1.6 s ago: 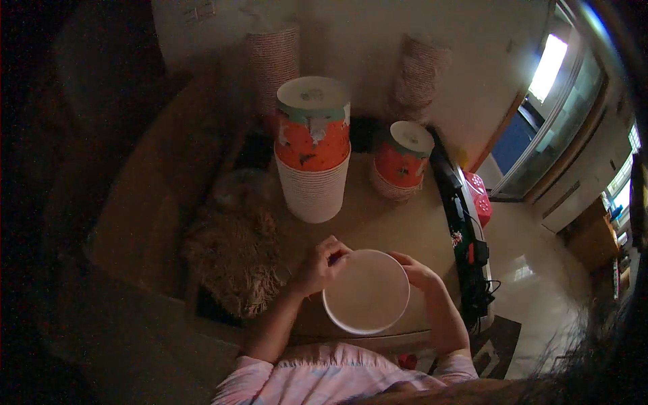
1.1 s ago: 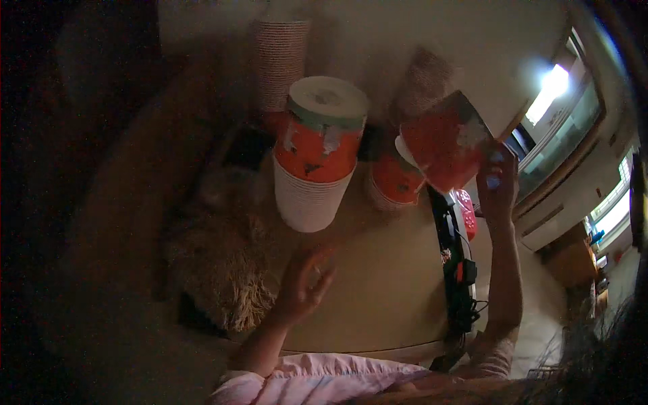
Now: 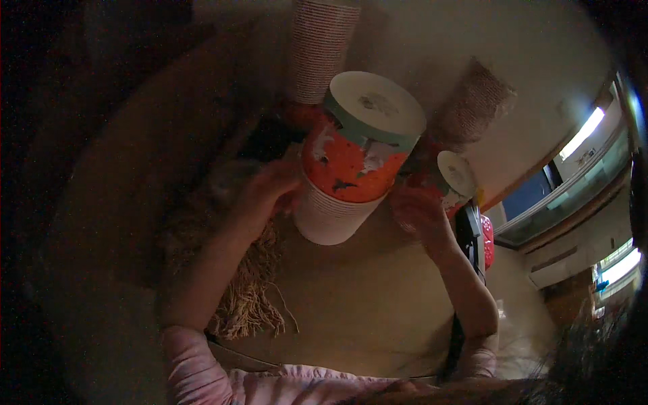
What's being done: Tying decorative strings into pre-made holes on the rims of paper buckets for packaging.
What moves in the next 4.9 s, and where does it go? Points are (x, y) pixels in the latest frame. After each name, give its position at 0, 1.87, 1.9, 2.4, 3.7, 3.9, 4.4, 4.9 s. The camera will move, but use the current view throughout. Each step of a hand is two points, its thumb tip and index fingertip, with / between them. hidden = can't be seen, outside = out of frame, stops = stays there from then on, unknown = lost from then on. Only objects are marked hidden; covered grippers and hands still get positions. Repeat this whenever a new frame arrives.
orange and green paper bucket: (361, 138) (383, 104) (380, 100) (409, 166) (368, 269) stops
piece of twine string: hidden hidden hidden hidden (342, 323) (347, 321) (353, 308) (358, 321)
left hand: (294, 177)/(295, 177) (307, 142)/(297, 154) (308, 137)/(297, 150) (337, 149)/(342, 155) (336, 322)/(337, 320) (342, 322)/(342, 319) (344, 314)/(345, 312) (350, 323)/(352, 320)
right hand: (412, 203)/(402, 191) (420, 156)/(411, 158) (424, 150)/(411, 152) (470, 174)/(449, 160) (349, 326)/(347, 320) (349, 324)/(348, 319) (388, 319)/(384, 318) (372, 324)/(369, 322)

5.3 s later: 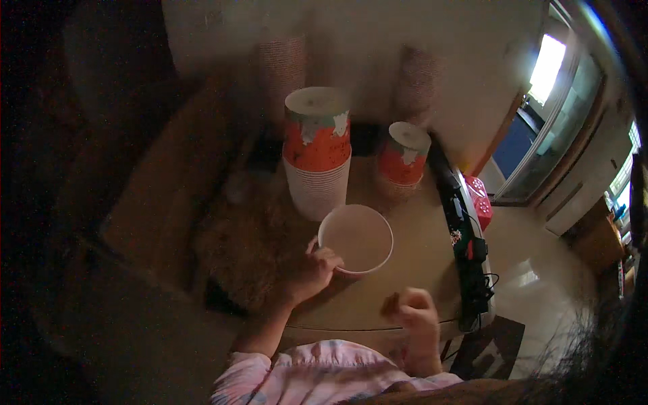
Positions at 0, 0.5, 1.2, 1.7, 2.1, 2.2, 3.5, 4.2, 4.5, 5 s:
orange and green paper bucket: (355, 240) (352, 245) (354, 248) (353, 248) (349, 250) (349, 250) (346, 252) (346, 260) stops
piece of twine string: (362, 298) (372, 307) (371, 307) (370, 306) (372, 308) (374, 309) (369, 269) (344, 309) stops
left hand: (333, 268)/(341, 262) (356, 281)/(365, 271) (361, 284)/(369, 274) (366, 277)/(370, 267) (369, 279)/(370, 274) (368, 276)/(367, 273) (367, 268)/(367, 254) (369, 276)/(367, 273) (378, 278)/(372, 274) (379, 277)/(372, 274)
right hand: (400, 312)/(399, 309) (364, 283)/(360, 278) (368, 286)/(369, 280) (369, 284)/(371, 277) (371, 283)/(375, 279) (372, 283)/(376, 280) (372, 274)/(376, 264) (383, 272)/(383, 269) stops

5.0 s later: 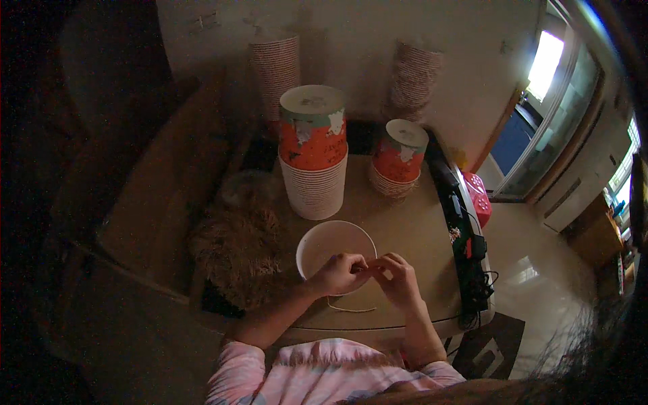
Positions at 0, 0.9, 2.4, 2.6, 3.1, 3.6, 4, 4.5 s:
right hand: (374, 271)/(373, 262) (375, 269)/(373, 266) (376, 270)/(377, 267) (378, 269)/(377, 266) (379, 270)/(378, 265) (383, 266)/(382, 263) (366, 281)/(366, 273) (363, 285)/(364, 279)

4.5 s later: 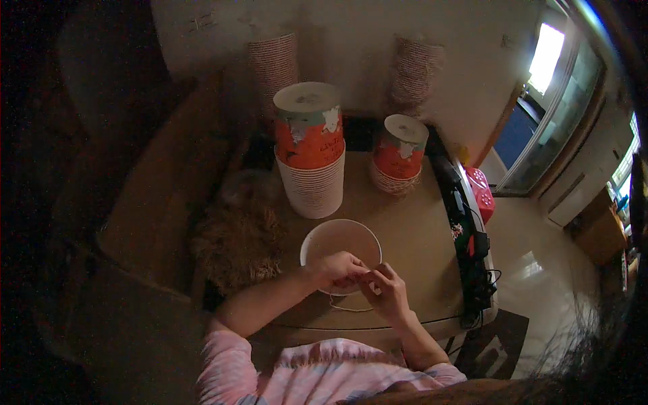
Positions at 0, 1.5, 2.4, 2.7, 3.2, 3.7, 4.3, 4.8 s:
left hand: (368, 271)/(367, 280) (357, 258)/(358, 265) (369, 265)/(372, 273) (368, 267)/(369, 274) (367, 273)/(374, 272) (370, 272)/(373, 272) (367, 285)/(366, 280) (363, 277)/(360, 272)
right hand: (364, 283)/(365, 277) (369, 274)/(366, 263) (365, 283)/(367, 279) (364, 290)/(365, 288) (367, 286)/(369, 280) (369, 285)/(371, 280) (374, 277)/(370, 275) (376, 278)/(373, 278)

